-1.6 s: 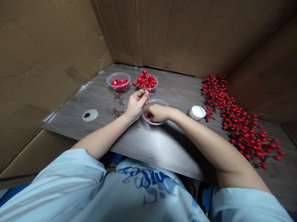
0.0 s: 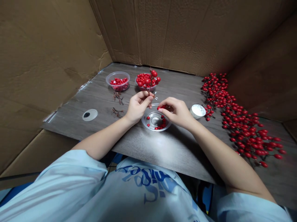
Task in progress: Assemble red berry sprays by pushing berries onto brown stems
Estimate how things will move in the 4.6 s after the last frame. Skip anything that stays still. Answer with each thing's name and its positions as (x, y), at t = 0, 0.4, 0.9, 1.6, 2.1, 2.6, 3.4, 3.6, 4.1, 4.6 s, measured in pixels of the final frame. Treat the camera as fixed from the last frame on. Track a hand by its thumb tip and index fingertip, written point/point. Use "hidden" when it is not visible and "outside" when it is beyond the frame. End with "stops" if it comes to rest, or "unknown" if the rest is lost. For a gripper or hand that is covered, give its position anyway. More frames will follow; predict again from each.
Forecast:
red berry spray: (150, 83) (154, 88) (154, 89) (157, 91) (154, 89) (158, 93) (158, 94) (159, 95) (161, 97) (157, 92)
single red berry: (159, 108) (163, 104) (162, 104) (161, 106) (158, 99) (158, 99) (159, 100) (159, 101) (161, 103) hidden
left hand: (154, 97)/(151, 96) (158, 101)/(154, 101) (159, 103)/(155, 102) (160, 104)/(156, 105) (155, 100)/(152, 101) (154, 101)/(153, 103) (155, 102)/(154, 105) (155, 102)/(154, 105) (155, 103)/(154, 107) (157, 101)/(153, 103)
right hand: (159, 109)/(159, 109) (163, 105)/(162, 103) (162, 106)/(161, 104) (162, 107)/(160, 106) (161, 107)/(162, 103) (159, 109)/(161, 105) (160, 109)/(161, 106) (159, 109)/(160, 106) (159, 109)/(160, 106) (162, 106)/(162, 102)

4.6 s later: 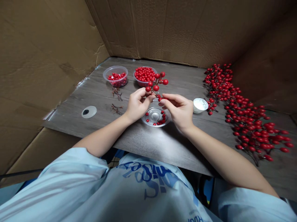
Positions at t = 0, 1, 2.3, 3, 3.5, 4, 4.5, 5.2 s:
red berry spray: (156, 86) (162, 91) (163, 92) (161, 94) (161, 96) (162, 97) (162, 95) (163, 94)
single red berry: (160, 99) (161, 104) (160, 105) (159, 107) (158, 108) (158, 108) (159, 106) (160, 106)
left hand: (156, 96)/(153, 98) (159, 100)/(155, 102) (161, 99)/(158, 99) (163, 104)/(158, 102) (163, 105)/(156, 105) (164, 106)/(156, 105) (163, 103)/(157, 102) (164, 102)/(157, 100)

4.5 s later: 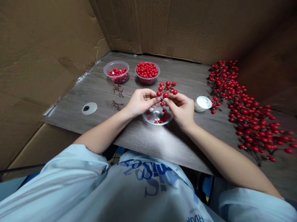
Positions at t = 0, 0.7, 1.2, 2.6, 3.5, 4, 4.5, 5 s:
red berry spray: (166, 93) (166, 91) (188, 90) (224, 117) hidden hidden hidden hidden
single red berry: (162, 104) (163, 103) (185, 108) hidden hidden hidden hidden hidden
left hand: (167, 101)/(160, 99) (167, 100)/(160, 98) (176, 101)/(174, 101) (216, 127)/(212, 128) (209, 137)/(204, 135) (124, 101)/(127, 101) (113, 101)/(120, 101) (122, 92)/(118, 95)
right hand: (164, 98)/(164, 96) (165, 98)/(164, 96) (188, 102)/(188, 97) (239, 110)/(230, 109) (212, 106)/(207, 104) (160, 102)/(160, 102) (152, 95)/(155, 94) (150, 94)/(154, 93)

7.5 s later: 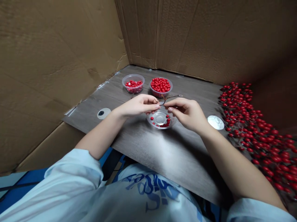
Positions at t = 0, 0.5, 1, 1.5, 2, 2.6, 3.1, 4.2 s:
bare brown stem: (166, 101) (167, 104) (167, 105) (154, 100) (163, 103) (163, 108) (164, 108) (166, 105)
left hand: (163, 108)/(157, 110) (167, 107)/(161, 110) (166, 108)/(161, 112) (161, 100)/(151, 105) (161, 105)/(154, 110) (161, 109)/(154, 115) (160, 109)/(152, 114) (166, 109)/(159, 106)
right hand: (168, 109)/(162, 106) (165, 114)/(160, 114) (164, 112)/(162, 114) (170, 110)/(169, 114) (169, 111)/(170, 99) (168, 111)/(165, 110) (168, 110)/(164, 109) (170, 110)/(166, 107)

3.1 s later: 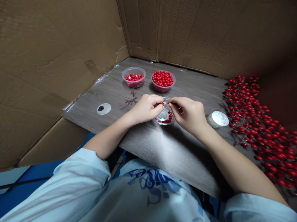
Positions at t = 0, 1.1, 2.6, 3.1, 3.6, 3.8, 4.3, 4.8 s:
bare brown stem: (168, 104) (170, 100) (172, 103) (169, 104) (157, 98) (153, 96) (131, 107) (136, 114)
left hand: (163, 104)/(155, 109) (170, 104)/(163, 101) (164, 106)/(166, 109) (164, 106)/(165, 109) (159, 94)/(157, 96) (157, 93)/(155, 95) (133, 110)/(131, 109) (132, 103)/(129, 103)
right hand: (172, 105)/(168, 104) (174, 106)/(170, 102) (173, 108)/(169, 109) (173, 108)/(167, 108) (183, 99)/(179, 99) (174, 101)/(170, 100) (166, 104)/(162, 103) (166, 104)/(162, 103)

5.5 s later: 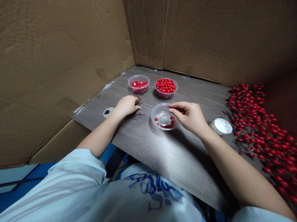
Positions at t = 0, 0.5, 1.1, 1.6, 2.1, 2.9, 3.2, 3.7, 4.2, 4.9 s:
bare brown stem: (139, 101) (150, 96) (190, 103) (191, 106) (190, 106) (189, 108) (190, 108) (187, 106) (186, 106) (188, 113)
left hand: (141, 107)/(139, 104) (149, 103)/(148, 101) (182, 108)/(178, 108) (181, 111)/(178, 110) (179, 111)/(177, 111) (178, 112)/(177, 113) (180, 111)/(177, 113) (185, 111)/(177, 111) (180, 110)/(175, 111) (175, 112)/(177, 116)
right hand: (171, 109)/(166, 107) (176, 106)/(172, 104) (186, 111)/(186, 109) (186, 112)/(185, 110) (187, 112)/(185, 110) (182, 113)/(182, 111) (181, 112)/(181, 109) (183, 112)/(183, 110) (183, 111)/(181, 110) (181, 116)/(177, 114)

